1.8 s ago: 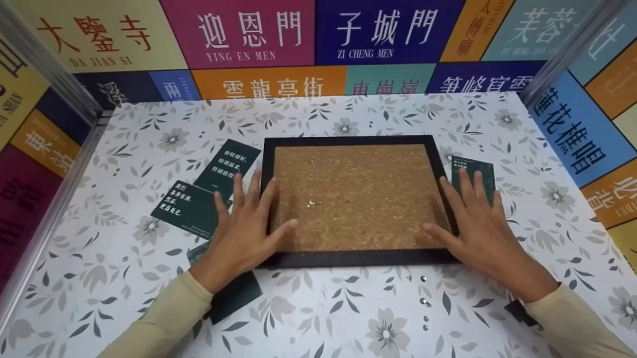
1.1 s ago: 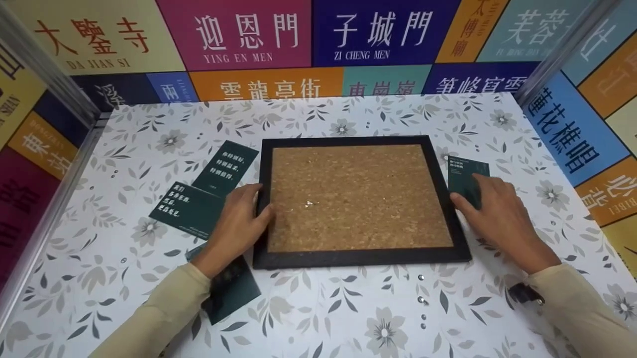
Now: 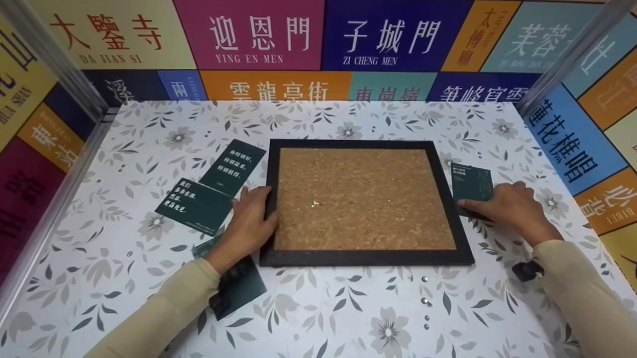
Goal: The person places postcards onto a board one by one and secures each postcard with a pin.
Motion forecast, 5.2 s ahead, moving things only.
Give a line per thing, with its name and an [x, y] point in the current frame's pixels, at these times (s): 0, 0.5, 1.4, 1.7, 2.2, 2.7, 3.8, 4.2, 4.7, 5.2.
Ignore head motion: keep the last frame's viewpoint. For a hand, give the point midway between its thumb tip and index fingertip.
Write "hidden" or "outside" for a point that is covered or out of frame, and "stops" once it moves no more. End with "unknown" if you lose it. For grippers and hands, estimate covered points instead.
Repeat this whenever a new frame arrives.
dark green postcard with large pale vertical characters: [474, 190] [475, 195] [486, 181] [483, 178] [469, 179] [456, 179] [428, 178] [420, 179] [411, 181] [399, 183]
right hand: [483, 202] [498, 202] [509, 186] [506, 184] [493, 185] [480, 183] [452, 182] [446, 182] [437, 183] [424, 185]

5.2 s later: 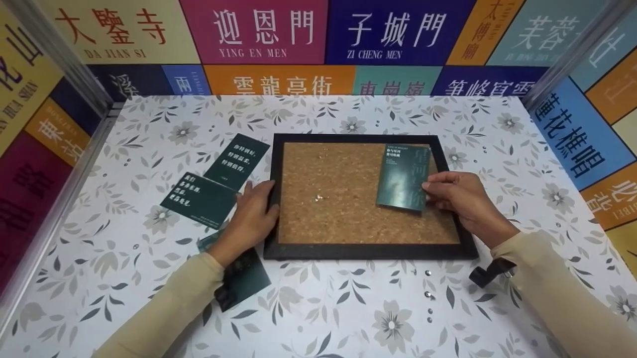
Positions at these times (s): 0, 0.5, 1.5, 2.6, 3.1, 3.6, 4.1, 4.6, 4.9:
dark green postcard with large pale vertical characters: [403, 177] [393, 177] [378, 177] [357, 172] [349, 170] [339, 169] [329, 166] [317, 165] [311, 167]
right hand: [428, 179] [420, 179] [403, 177] [382, 172] [374, 170] [364, 169] [354, 165] [343, 164] [336, 164]

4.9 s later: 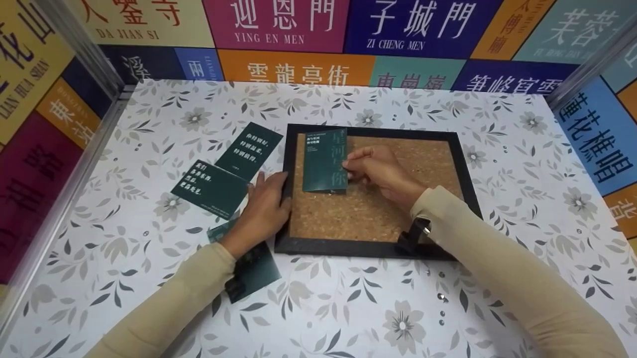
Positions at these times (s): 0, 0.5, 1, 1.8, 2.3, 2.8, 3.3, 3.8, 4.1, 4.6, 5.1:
left hand: [294, 181] [295, 180] [297, 179] [298, 176] [303, 177] [305, 175] [311, 171] stops
right hand: [351, 158] [346, 164] [346, 167] [345, 168] [351, 178] [377, 197] [399, 212] [407, 229] [418, 241] [432, 263] [436, 266]

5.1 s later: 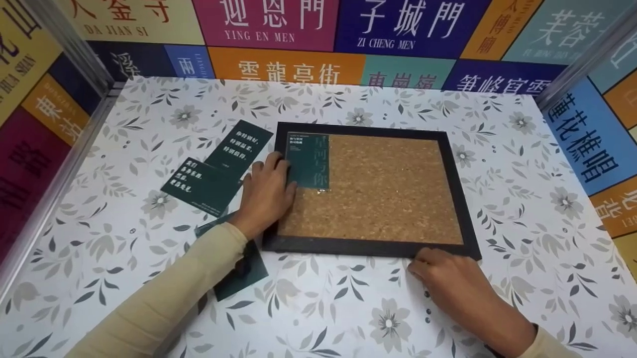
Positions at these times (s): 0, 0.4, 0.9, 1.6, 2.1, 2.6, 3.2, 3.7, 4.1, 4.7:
small silver pin: hidden [404, 268] [386, 250] [378, 220] [375, 203] [371, 194] [366, 187] [361, 182] [360, 176] [358, 168]
right hand: [423, 264] [411, 262] [392, 243] [384, 215] [382, 197] [378, 189] [373, 181] [368, 176] [367, 171] [365, 163]

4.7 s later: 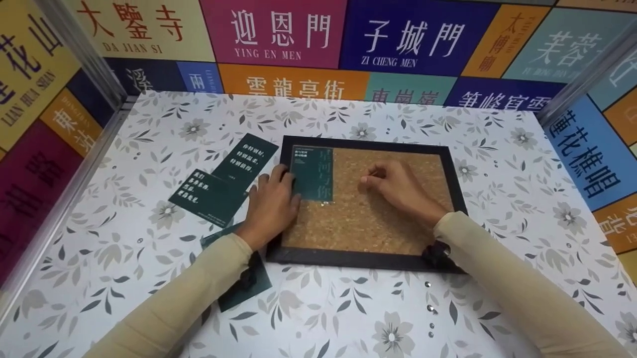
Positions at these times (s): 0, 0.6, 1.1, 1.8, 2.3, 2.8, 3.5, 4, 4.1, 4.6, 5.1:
small silver pin: [361, 181] [358, 177] [355, 176] [352, 174] [347, 170] [344, 163] [338, 156] [334, 153] [333, 153] stops
right hand: [368, 176] [364, 173] [362, 171] [359, 171] [354, 167] [350, 160] [345, 153] [341, 149] stops

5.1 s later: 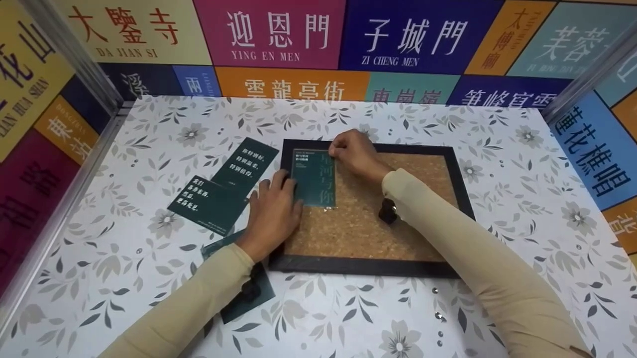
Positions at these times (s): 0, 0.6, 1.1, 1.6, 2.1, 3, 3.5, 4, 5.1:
left hand: [305, 186] [304, 186] [305, 186] [305, 186] [306, 185] [304, 195] [287, 210] [269, 226] [214, 200]

